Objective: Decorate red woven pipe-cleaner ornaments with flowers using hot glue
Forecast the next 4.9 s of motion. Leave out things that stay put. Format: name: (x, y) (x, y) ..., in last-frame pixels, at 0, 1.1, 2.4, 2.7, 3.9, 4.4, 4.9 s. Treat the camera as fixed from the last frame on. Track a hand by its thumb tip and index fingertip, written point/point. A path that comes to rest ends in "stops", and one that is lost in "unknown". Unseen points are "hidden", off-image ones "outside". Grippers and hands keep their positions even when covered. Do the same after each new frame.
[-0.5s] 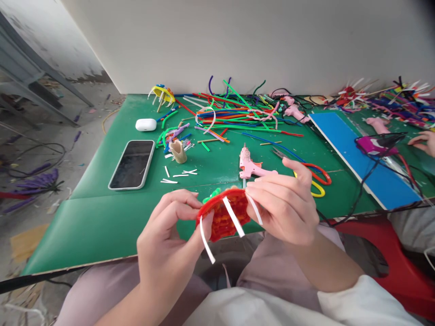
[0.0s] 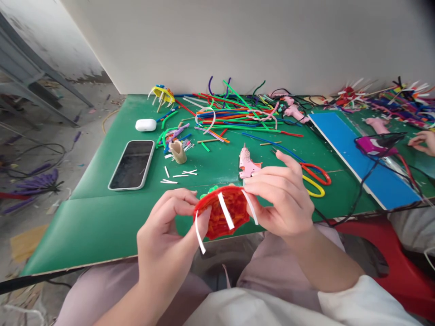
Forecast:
red woven pipe-cleaner ornament: (222, 209) (221, 207) (226, 169) (225, 170) (223, 176) (219, 178) (224, 177)
left hand: (204, 211)/(198, 222) (203, 210)/(197, 220) (216, 230)/(218, 200) (212, 209)/(219, 206) unknown
right hand: (247, 189)/(247, 192) (251, 193)/(251, 194) (243, 178)/(249, 180) (243, 180)/(248, 182) (238, 187)/(241, 187) (231, 185)/(234, 187) (236, 179)/(237, 181)

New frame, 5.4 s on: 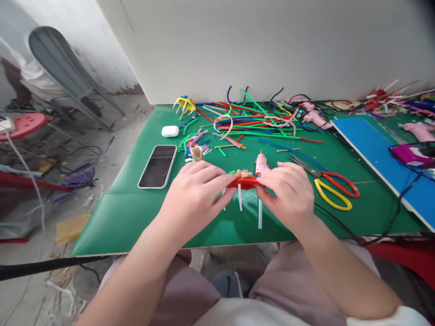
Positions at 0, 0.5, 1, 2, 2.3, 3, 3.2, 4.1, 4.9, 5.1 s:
red woven pipe-cleaner ornament: (243, 181) (236, 184) (211, 161) (209, 164) (214, 170) (222, 182) (224, 183) (226, 186) stops
pink hot glue gun: (262, 167) (262, 167) (262, 167) (311, 164) (313, 176) (282, 228) (273, 243) (267, 243) stops
left hand: (232, 189)/(236, 182) (223, 181)/(222, 182) (194, 163)/(191, 168) (189, 169)/(187, 174) (194, 176)/(190, 182) (197, 189)/(195, 197) (198, 192)/(194, 202) (197, 193)/(198, 203) stops
right hand: (258, 183)/(259, 184) (259, 182)/(260, 176) (268, 181)/(272, 173) (311, 188)/(296, 193) (316, 209)/(301, 213) unknown

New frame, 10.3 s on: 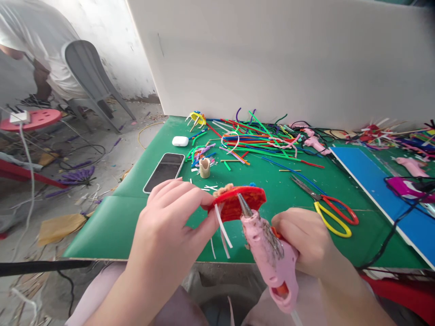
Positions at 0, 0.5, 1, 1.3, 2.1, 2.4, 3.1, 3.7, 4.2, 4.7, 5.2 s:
red woven pipe-cleaner ornament: (239, 201) (238, 201) (236, 202) (232, 199) (154, 162) (152, 162) (140, 164) (185, 175) (235, 199) (235, 200) (240, 199)
pink hot glue gun: (270, 257) (269, 256) (287, 232) (281, 238) (262, 195) stops
short white strip: hidden hidden hidden hidden hidden hidden hidden (238, 185) (288, 220) (272, 202) (273, 210)
left hand: (215, 204)/(212, 212) (212, 202)/(212, 211) (208, 202)/(210, 210) (207, 197)/(206, 204) (129, 170)/(125, 176) (126, 168)/(125, 175) (114, 173)/(115, 180) (166, 180)/(165, 185) (219, 199)/(215, 207) (218, 200)/(215, 206) (223, 199)/(219, 206)
right hand: (272, 235)/(279, 244) (273, 233)/(278, 244) (284, 223)/(280, 226) (285, 223)/(277, 221) (268, 200)/(270, 189) (217, 193)/(216, 191) (199, 188)/(198, 191) (231, 194)/(233, 189) (281, 221)/(284, 219) (273, 209)/(272, 202) (273, 208)/(273, 204)

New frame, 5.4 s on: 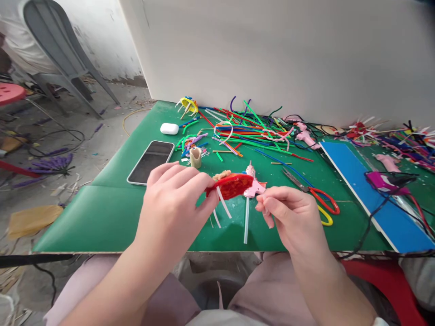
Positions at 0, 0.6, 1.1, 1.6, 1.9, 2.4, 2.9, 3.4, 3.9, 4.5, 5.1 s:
red woven pipe-cleaner ornament: (230, 186) (246, 185) stops
left hand: (214, 188)/(210, 194) (225, 198)/(231, 202) (224, 199)/(230, 203) (227, 197)/(231, 202) stops
right hand: (260, 199)/(258, 198) (259, 199)/(262, 209) stops

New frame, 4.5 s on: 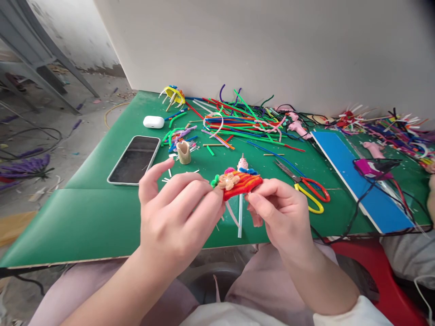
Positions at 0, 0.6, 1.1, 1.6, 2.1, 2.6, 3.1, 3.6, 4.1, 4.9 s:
short white strip: (249, 194) (249, 193) (249, 193) (249, 193) (247, 196) (247, 202) stops
right hand: (248, 197)/(253, 205) (247, 198)/(251, 206) (247, 198)/(252, 206) (247, 198)/(252, 206) (246, 200)/(248, 205) (248, 198)/(245, 205) (246, 199)/(245, 208) (257, 190)/(243, 201) (250, 199)/(247, 205) (248, 198)/(247, 206)

